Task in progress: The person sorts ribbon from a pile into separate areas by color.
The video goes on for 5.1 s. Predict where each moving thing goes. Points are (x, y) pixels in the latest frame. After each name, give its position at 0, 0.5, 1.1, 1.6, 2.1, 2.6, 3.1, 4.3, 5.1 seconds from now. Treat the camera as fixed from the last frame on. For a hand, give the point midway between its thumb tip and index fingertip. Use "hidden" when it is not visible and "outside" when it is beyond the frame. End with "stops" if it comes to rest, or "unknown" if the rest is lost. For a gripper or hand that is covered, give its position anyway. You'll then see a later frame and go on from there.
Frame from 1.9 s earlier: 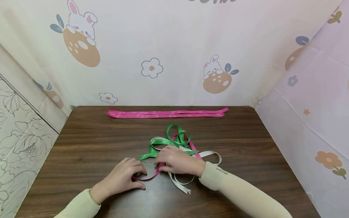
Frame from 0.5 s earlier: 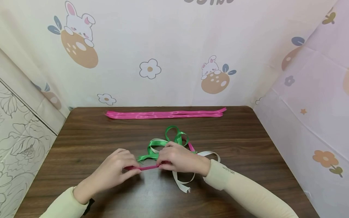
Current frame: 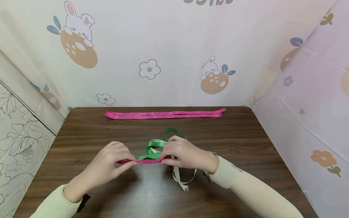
pink satin ribbon: (157, 161) (160, 156) (160, 150) (162, 145) (163, 140) (164, 133) (166, 127) (168, 118) (168, 120)
left hand: (141, 165) (133, 155) (126, 148) (120, 143) (116, 139) (111, 135) (112, 129) (123, 119) (126, 120)
right hand: (166, 163) (176, 161) (192, 158) (203, 155) (213, 149) (224, 138) (229, 129) (224, 117) (220, 119)

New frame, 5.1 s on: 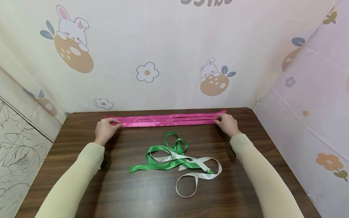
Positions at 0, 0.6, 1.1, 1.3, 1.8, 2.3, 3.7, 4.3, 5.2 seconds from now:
left hand: (124, 124) (124, 125) (121, 124) (119, 124) (117, 121) (122, 125) (164, 141) (171, 146) (175, 147)
right hand: (221, 121) (221, 120) (225, 119) (226, 119) (226, 117) (220, 118) (195, 136) (191, 143) (187, 150)

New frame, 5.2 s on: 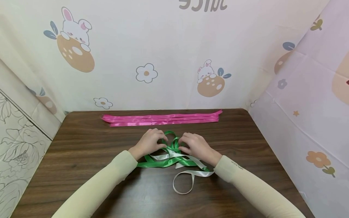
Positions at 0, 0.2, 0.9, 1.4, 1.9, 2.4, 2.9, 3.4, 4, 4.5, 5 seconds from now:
green satin ribbon: (172, 140) (172, 141) (172, 143) (174, 145) (177, 138) (178, 130) (176, 125) (174, 124) (171, 122) (166, 120) (164, 119)
left hand: (173, 146) (173, 146) (172, 151) (173, 148) (169, 142) (162, 134) (152, 129) (139, 125) (123, 123) (112, 122) (102, 120)
right hand: (184, 148) (182, 149) (182, 151) (187, 144) (193, 136) (198, 130) (202, 124) (207, 124) (217, 123) (227, 121) (236, 118)

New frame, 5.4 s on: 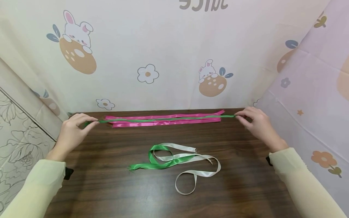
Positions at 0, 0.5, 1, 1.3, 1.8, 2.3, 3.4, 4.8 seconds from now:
green satin ribbon: (166, 119) (167, 120) (168, 122) (168, 124) (168, 128) (167, 130) stops
left hand: (101, 123) (102, 123) (105, 126) (105, 127) (107, 129) (110, 131) (107, 132) (120, 132)
right hand: (243, 117) (244, 117) (244, 118) (243, 120) (240, 125) (237, 127) (237, 127) (223, 122)

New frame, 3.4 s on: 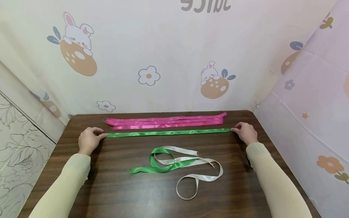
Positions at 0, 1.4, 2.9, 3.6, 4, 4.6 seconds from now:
green satin ribbon: (154, 162) (154, 162) (154, 162) (155, 157) (160, 154) (164, 144)
left hand: (108, 134) (121, 134) (158, 147) (161, 153) (160, 154) (156, 150)
right hand: (240, 129) (225, 125) (178, 152) (177, 157) (180, 152) (191, 141)

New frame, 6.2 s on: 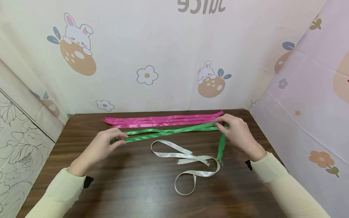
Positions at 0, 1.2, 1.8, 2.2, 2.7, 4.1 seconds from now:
left hand: (131, 142) (112, 134) (112, 135) (114, 137) (115, 138) (112, 135)
right hand: (221, 124) (233, 123) (232, 125) (228, 129) (226, 131) (230, 129)

